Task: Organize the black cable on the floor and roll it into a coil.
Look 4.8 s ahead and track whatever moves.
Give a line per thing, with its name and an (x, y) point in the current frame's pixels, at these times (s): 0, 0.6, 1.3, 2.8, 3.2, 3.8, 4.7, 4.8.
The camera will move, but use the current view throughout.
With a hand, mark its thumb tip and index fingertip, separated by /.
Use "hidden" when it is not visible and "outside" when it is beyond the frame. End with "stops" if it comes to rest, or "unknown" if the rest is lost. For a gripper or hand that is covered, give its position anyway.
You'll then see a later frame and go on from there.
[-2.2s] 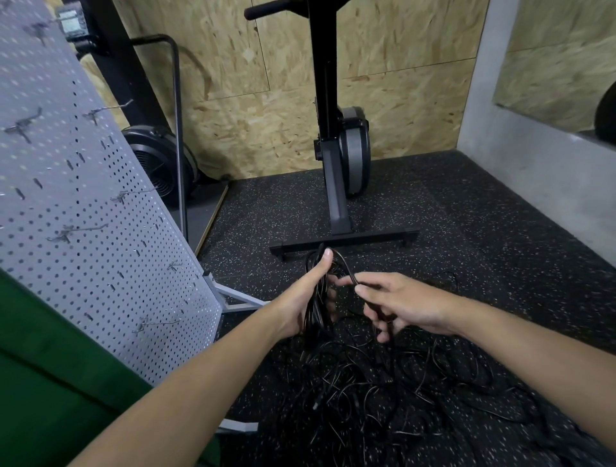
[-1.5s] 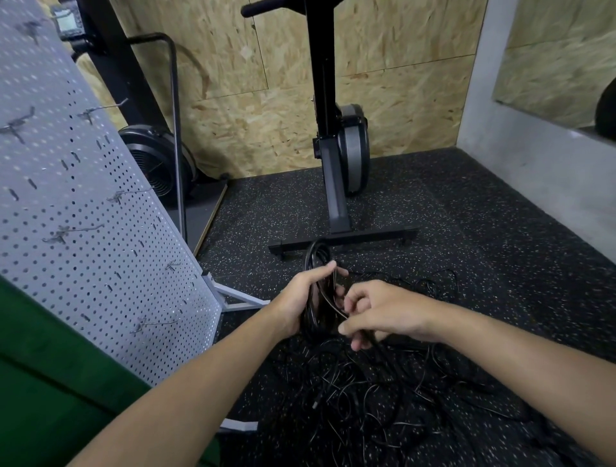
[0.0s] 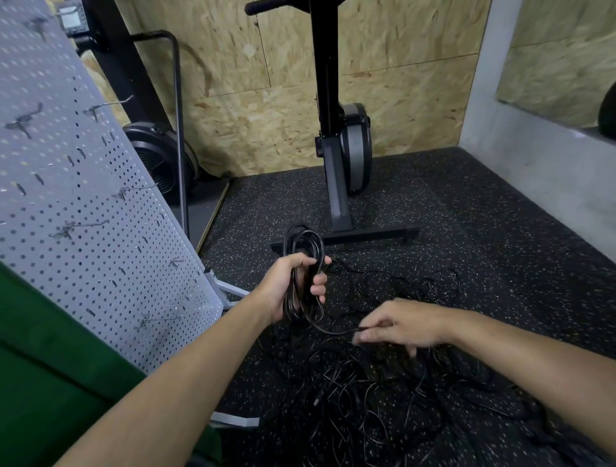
long black cable: (303, 279) (335, 308) (315, 301) (324, 298) (307, 282) (321, 290) (315, 284) (318, 284)
left hand: (316, 265)/(331, 266) (356, 278)/(370, 308) (340, 272)/(351, 304) (333, 276)/(347, 297) (315, 254)/(338, 266) (336, 273)/(348, 269) (325, 247)/(340, 262) (327, 247)/(344, 266)
right hand: (359, 337)/(356, 347) (360, 303)/(372, 297) (391, 310)/(387, 326) (348, 326)/(348, 298) (355, 332)/(356, 354) (347, 331)/(350, 358) (362, 327)/(351, 334) (356, 324)/(348, 332)

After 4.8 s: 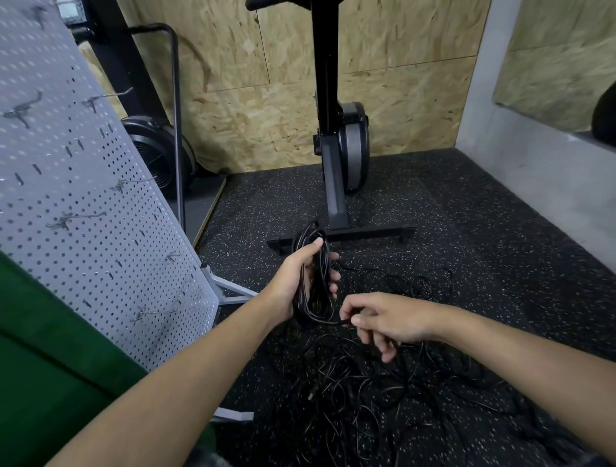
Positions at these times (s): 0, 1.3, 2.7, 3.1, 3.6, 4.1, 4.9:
long black cable: (315, 279) (323, 282) (310, 295) (308, 297) (321, 308) (324, 270) (317, 270)
left hand: (324, 243)/(341, 262) (348, 306)/(342, 300) (343, 263)/(332, 281) (344, 258)/(332, 273) (362, 284)/(356, 297) (332, 287)/(338, 273) (342, 288)/(322, 287)
right hand: (352, 319)/(344, 326) (358, 283)/(346, 299) (359, 274)/(338, 267) (352, 282)/(334, 271) (331, 299)/(340, 289) (345, 364)/(337, 348) (363, 334)/(370, 350)

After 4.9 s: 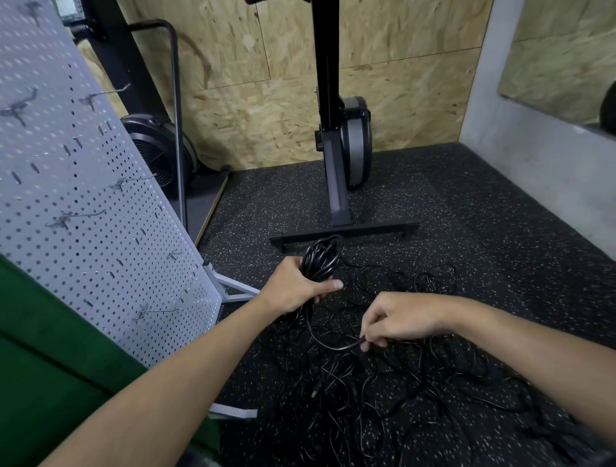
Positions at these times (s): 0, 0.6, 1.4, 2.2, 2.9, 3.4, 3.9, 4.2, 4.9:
long black cable: (319, 268) (326, 281) (328, 305) (335, 290) (324, 283) (329, 280) (333, 280) (332, 276) (332, 271)
left hand: (344, 285)/(324, 284) (356, 298)/(344, 284) (357, 278)/(345, 240) (350, 312)/(363, 257) (334, 307)/(343, 265) (337, 302)/(348, 244) (333, 299)/(342, 269) (340, 291)/(338, 271) (365, 276)/(328, 223)
right hand: (366, 332)/(373, 349) (347, 317)/(362, 319) (347, 298)/(375, 308) (349, 295)/(362, 304) (377, 289)/(385, 316) (382, 271)/(381, 296) (377, 275)/(377, 297) (377, 268)/(359, 272) (357, 293)/(347, 258)

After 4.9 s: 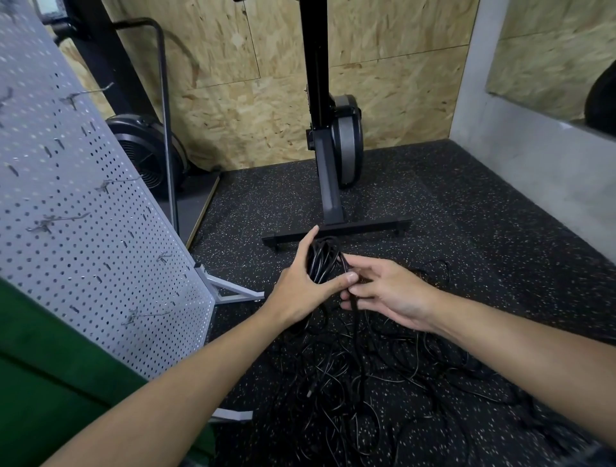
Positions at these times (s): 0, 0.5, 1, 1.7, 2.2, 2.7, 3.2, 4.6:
long black cable: (324, 270) (322, 265) (326, 260) (344, 283) (342, 284) (312, 268) (332, 287) (322, 269)
left hand: (357, 274)/(320, 222) (342, 272)/(317, 235) (346, 277)/(331, 252) (352, 306)/(351, 277) (349, 316)/(353, 286) (322, 292)/(319, 277) (336, 315)/(338, 298) (354, 276)/(315, 230)
right hand: (349, 292)/(339, 257) (330, 308)/(341, 281) (334, 337)/(340, 358) (344, 331)/(333, 341) (363, 320)/(340, 288) (368, 324)/(372, 332) (355, 293)/(360, 309) (350, 287)/(334, 293)

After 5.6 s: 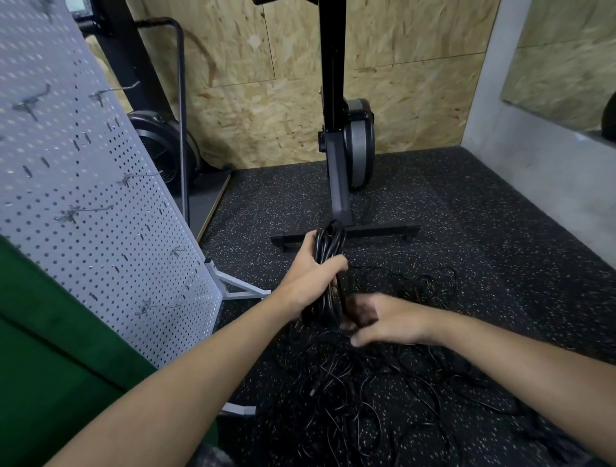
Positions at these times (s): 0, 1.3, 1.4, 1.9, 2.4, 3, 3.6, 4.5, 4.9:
long black cable: (329, 252) (347, 288) (350, 289) (340, 290) (341, 289) (312, 261) (329, 293) (326, 281) (326, 284)
left hand: (345, 263)/(337, 243) (369, 306)/(364, 285) (370, 311)/(365, 278) (350, 314)/(355, 268) (354, 318)/(354, 269) (335, 274)/(313, 247) (357, 264)/(338, 256) (345, 262)/(337, 254) (350, 270)/(346, 260)
right hand: (352, 342)/(340, 324) (374, 311)/(362, 312) (374, 316)/(361, 312) (377, 337)/(377, 344) (370, 276)/(375, 290) (371, 295)/(365, 298) (352, 281)/(354, 279) (353, 366)/(338, 322) (355, 350)/(365, 364)

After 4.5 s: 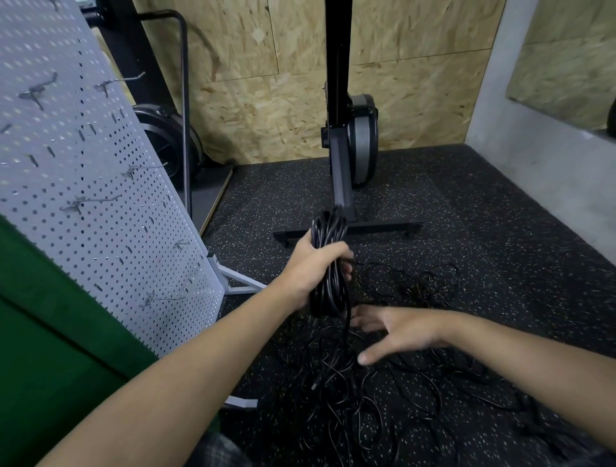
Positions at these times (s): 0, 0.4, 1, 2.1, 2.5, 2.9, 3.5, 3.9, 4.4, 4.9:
long black cable: (330, 274) (330, 278) (356, 283) (325, 288) (335, 292) (334, 295) (320, 289) (340, 307) (338, 310) (335, 284)
left hand: (350, 256)/(341, 248) (355, 263)/(351, 253) (374, 304)/(373, 283) (351, 263)/(306, 248) (366, 262)/(307, 246) (363, 268)/(331, 258) (343, 273)/(340, 272) (367, 298)/(364, 281) (364, 306)/(363, 292) (348, 304)/(356, 250)
right hand: (357, 359)/(342, 316) (358, 344)/(368, 358) (374, 308)/(371, 321) (366, 278)/(360, 293) (357, 296)/(366, 309) (353, 297)/(356, 309) (366, 354)/(361, 364) (363, 314)/(369, 322) (365, 305)/(369, 296) (401, 303)/(414, 323)

